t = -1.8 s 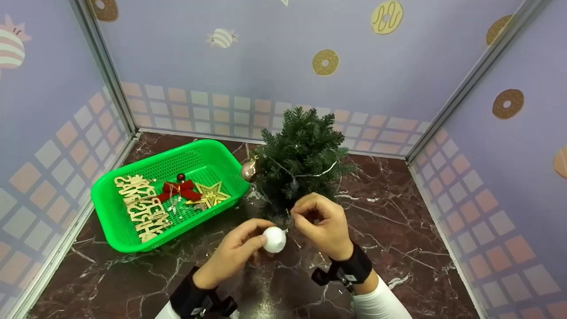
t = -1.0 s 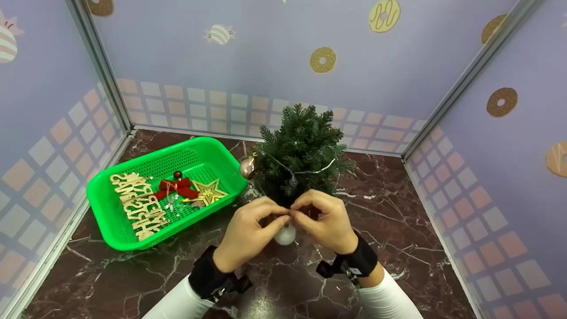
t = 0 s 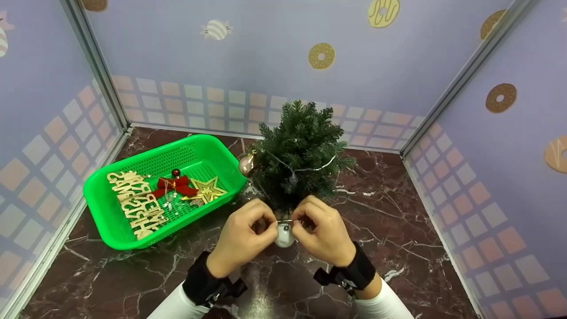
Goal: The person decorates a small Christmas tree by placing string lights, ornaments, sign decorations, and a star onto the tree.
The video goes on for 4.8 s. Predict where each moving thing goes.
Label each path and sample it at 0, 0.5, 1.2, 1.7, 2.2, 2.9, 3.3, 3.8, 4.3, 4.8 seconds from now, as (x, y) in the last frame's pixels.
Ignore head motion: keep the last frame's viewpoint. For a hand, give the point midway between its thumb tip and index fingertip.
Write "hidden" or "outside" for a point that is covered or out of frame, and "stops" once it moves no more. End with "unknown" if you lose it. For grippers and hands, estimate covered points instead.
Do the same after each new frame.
white ball ornament: (283, 236) (274, 239) (259, 234) (259, 232) (259, 236) stops
left hand: (272, 221) (261, 221) (250, 217) (250, 213) (249, 217) (218, 200) (195, 185) (175, 161) (182, 163) (178, 177)
right hand: (293, 216) (278, 223) (265, 220) (265, 219) (266, 220) (283, 229) (293, 217) (281, 208) stops

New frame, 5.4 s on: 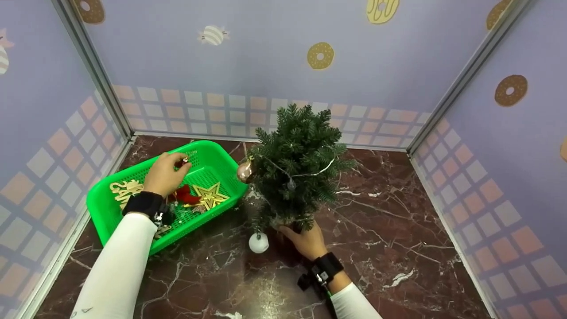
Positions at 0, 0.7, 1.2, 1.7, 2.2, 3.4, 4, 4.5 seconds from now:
small red ball ornament: (183, 161) (212, 181) (238, 209) (271, 225) (276, 230) (290, 249) (296, 244) (297, 242)
left hand: (188, 158) (217, 177) (244, 207) (275, 222) (281, 228) (294, 247) (302, 243) (302, 241)
right hand: (281, 214) (309, 216) (326, 207) (300, 215) (287, 218) (309, 230) (314, 223) (312, 227)

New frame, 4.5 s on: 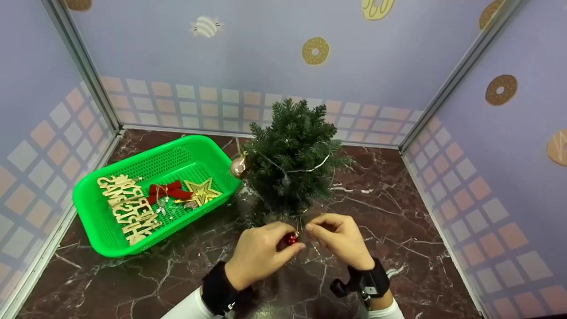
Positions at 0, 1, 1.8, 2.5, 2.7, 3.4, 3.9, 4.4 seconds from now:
small red ball ornament: (291, 238) (300, 241) (309, 231) (318, 221) (325, 212) (323, 206) (321, 209) (319, 212)
left hand: (296, 237) (300, 238) (301, 232) (317, 211) (322, 202) (319, 197) (320, 199) (305, 214)
right hand: (306, 223) (301, 226) (303, 229) (328, 205) (331, 199) (329, 194) (325, 196) (325, 198)

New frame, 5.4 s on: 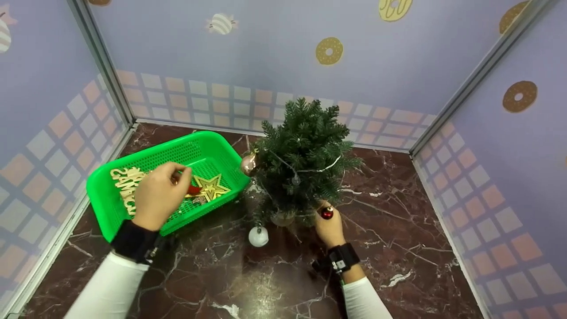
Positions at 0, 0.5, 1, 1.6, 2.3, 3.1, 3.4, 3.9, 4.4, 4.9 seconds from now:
rose-gold glitter star ornament: hidden hidden hidden hidden hidden (196, 176) (197, 157) (199, 155) (207, 161) (259, 181)
red ribbon bow: (190, 188) (190, 188) (190, 188) (190, 188) (191, 186) (191, 184) (193, 177) (185, 190) stops
left hand: (186, 168) (180, 197) (189, 204) (192, 199) (189, 194) (183, 170) (182, 156) (183, 150) (190, 147) (243, 163)
right hand: (313, 204) (293, 204) (290, 206) (291, 205) (291, 206) (291, 207) (291, 206) (293, 207) (340, 191) (367, 172)

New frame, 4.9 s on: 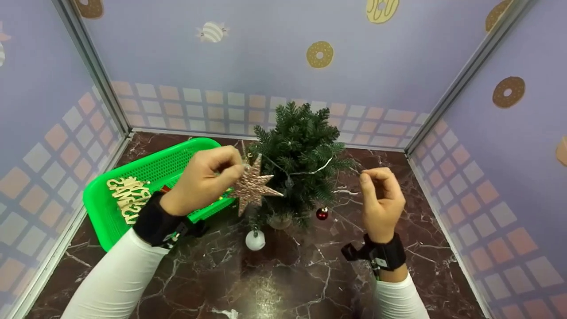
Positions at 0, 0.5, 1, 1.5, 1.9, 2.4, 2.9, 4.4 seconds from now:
rose-gold glitter star ornament: (252, 185) (287, 195) (299, 195) (298, 199) (296, 195) (295, 197) (294, 199) (296, 194)
left hand: (235, 168) (271, 179) (271, 184) (279, 168) (295, 159) (303, 159) (303, 160) (301, 156)
right hand: (359, 172) (302, 194) (312, 195) (311, 198) (311, 195) (311, 173) (308, 172) (316, 168)

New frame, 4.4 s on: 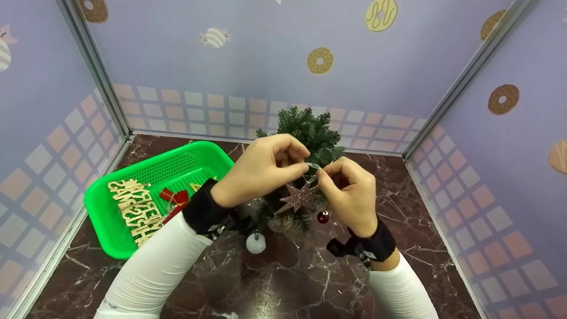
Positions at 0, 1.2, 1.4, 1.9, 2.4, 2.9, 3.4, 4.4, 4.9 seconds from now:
rose-gold glitter star ornament: (297, 197) (300, 204) (303, 204) stops
left hand: (303, 159) (306, 156) (304, 153) (251, 170) (230, 205) (245, 209) (244, 214) (263, 220) (265, 218)
right hand: (318, 171) (315, 178) (315, 180) (346, 175) (341, 193) (307, 212) (289, 215) (295, 218) (295, 213)

